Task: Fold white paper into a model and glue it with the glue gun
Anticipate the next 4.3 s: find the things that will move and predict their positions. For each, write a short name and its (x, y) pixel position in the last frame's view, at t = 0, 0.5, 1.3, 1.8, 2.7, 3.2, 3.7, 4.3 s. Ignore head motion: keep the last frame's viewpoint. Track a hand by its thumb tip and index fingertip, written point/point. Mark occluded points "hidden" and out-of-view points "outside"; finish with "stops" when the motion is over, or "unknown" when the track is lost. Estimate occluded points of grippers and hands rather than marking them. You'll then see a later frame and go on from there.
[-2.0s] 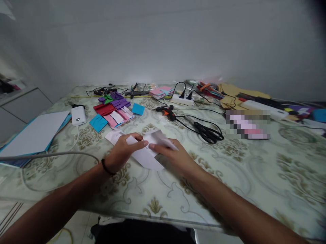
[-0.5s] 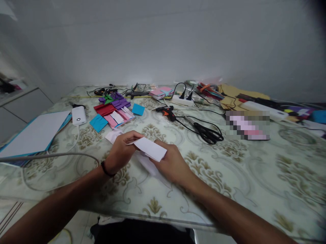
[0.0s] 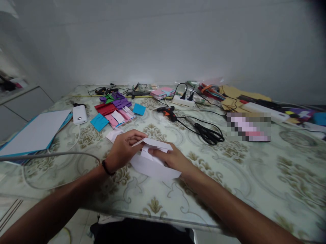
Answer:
white folded paper model: (153, 157) (154, 157) (154, 157) (156, 155) (147, 149) (149, 162) (145, 175) (141, 177)
left hand: (147, 143)/(147, 139) (149, 148)/(147, 142) (150, 148)/(149, 140) (149, 151)/(153, 139) (146, 143)/(144, 139) (148, 145)/(146, 137) (141, 189)/(151, 186) (138, 195)/(145, 180)
right hand: (149, 151)/(144, 148) (148, 152)/(144, 149) (147, 152)/(143, 147) (153, 153)/(153, 154) (157, 141)/(160, 127) (158, 153)/(151, 146) (158, 169)/(158, 163) (156, 175)/(157, 175)

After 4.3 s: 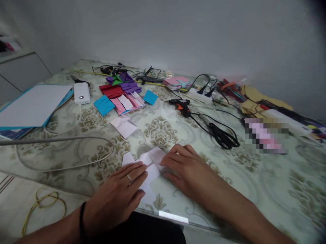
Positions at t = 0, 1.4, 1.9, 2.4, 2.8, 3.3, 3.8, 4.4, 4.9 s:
white folded paper model: (147, 171) (149, 172) (150, 176) (154, 171) (156, 172) (151, 169) (149, 177) (149, 171) (155, 168)
left hand: (141, 190)/(151, 176) (139, 189)/(151, 179) (138, 197)/(152, 178) (150, 204)/(158, 176) (156, 194)/(160, 174) (154, 168)/(154, 173) (159, 178)/(160, 180) (159, 177)/(153, 183) (159, 183)/(161, 186)
right hand: (163, 171)/(165, 172) (152, 200)/(150, 189) (165, 204)/(158, 192) (172, 181)/(174, 164) (164, 177)/(172, 156) (165, 178)/(171, 152) (162, 180)/(162, 169) (157, 185)/(156, 186) (168, 178)/(163, 186)

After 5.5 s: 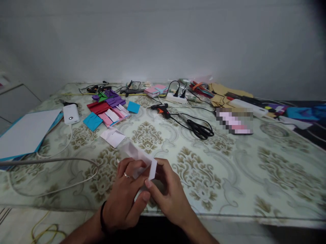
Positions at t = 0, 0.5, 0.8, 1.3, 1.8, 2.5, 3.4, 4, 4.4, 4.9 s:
white folded paper model: (140, 161) (147, 176) (150, 184) (145, 163) (141, 159) (141, 160) (144, 162) (138, 156) (136, 151) (142, 166)
left hand: (146, 193)/(154, 177) (136, 170)/(129, 157) (140, 172)/(145, 162) (125, 153)/(138, 150) (136, 151)/(131, 146) (135, 145)/(131, 152) (137, 153)/(139, 152) (132, 143)/(129, 152) (128, 140)/(121, 149) (141, 164)/(135, 164)
right hand: (148, 179)/(149, 165) (155, 170)/(154, 165) (156, 166)/(151, 162) (162, 164)/(151, 156) (149, 151)/(144, 152) (148, 149)/(155, 158) (151, 147)/(152, 157) (150, 149)/(153, 159) (157, 146)/(159, 153) (148, 151)/(149, 159)

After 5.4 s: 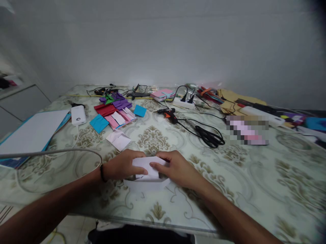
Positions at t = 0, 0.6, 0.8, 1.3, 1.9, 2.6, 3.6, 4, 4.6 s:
white folded paper model: (148, 172) (148, 172) (147, 174) (142, 181) (138, 157) (142, 173) (141, 190) (150, 171) (147, 176)
left hand: (147, 173)/(144, 168) (147, 174)/(148, 164) (149, 172)/(144, 171) (149, 168)/(137, 175) (138, 143)/(131, 151) (147, 163)/(144, 165) (148, 174)/(139, 178) (146, 165)/(142, 168) (145, 166)/(140, 169)
right hand: (151, 165)/(156, 170) (153, 159)/(154, 163) (150, 161)/(152, 166) (148, 165)/(151, 169) (160, 153)/(156, 152) (150, 160)/(162, 170) (153, 158)/(159, 170) (153, 156)/(156, 165) (153, 161)/(156, 172)

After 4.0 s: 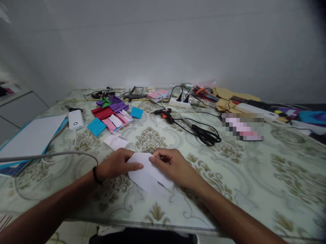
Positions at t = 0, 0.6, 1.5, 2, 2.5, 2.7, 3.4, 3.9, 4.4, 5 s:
white folded paper model: (148, 173) (145, 177) (144, 190) (141, 165) (144, 168) (144, 171) (142, 171) (139, 174) stops
left hand: (143, 167)/(140, 170) (143, 167)/(138, 171) (147, 172)/(133, 177) (138, 150)/(125, 159) (145, 166)/(143, 165) (145, 169)/(143, 169) (144, 167)/(144, 165) (142, 158)/(143, 156) (141, 156)/(144, 156) (143, 159)/(140, 161)
right hand: (150, 158)/(153, 166) (150, 163)/(154, 173) (147, 167)/(148, 174) (165, 150)/(165, 155) (148, 163)/(150, 168) (147, 165)/(148, 170) (152, 155)/(160, 165) (152, 158)/(146, 159) (152, 160)/(148, 161) (148, 159)/(151, 166)

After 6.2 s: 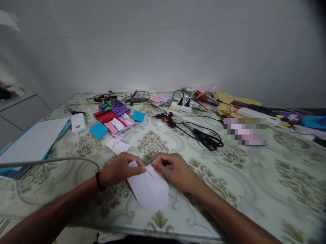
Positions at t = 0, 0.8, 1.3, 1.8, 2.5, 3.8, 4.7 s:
white folded paper model: (147, 184) (150, 185) (151, 187) (151, 181) (144, 185) (144, 177) (143, 180)
left hand: (145, 169)/(144, 172) (147, 173)/(140, 176) (147, 172)/(140, 177) (147, 176)/(148, 176) (146, 184)/(149, 184) (147, 176)/(145, 177) (146, 181)/(146, 174)
right hand: (152, 163)/(154, 170) (149, 171)/(156, 179) (151, 173)/(161, 177) (156, 170)/(152, 165) (155, 194)/(155, 195) (151, 167)/(159, 177) (149, 167)/(155, 186)

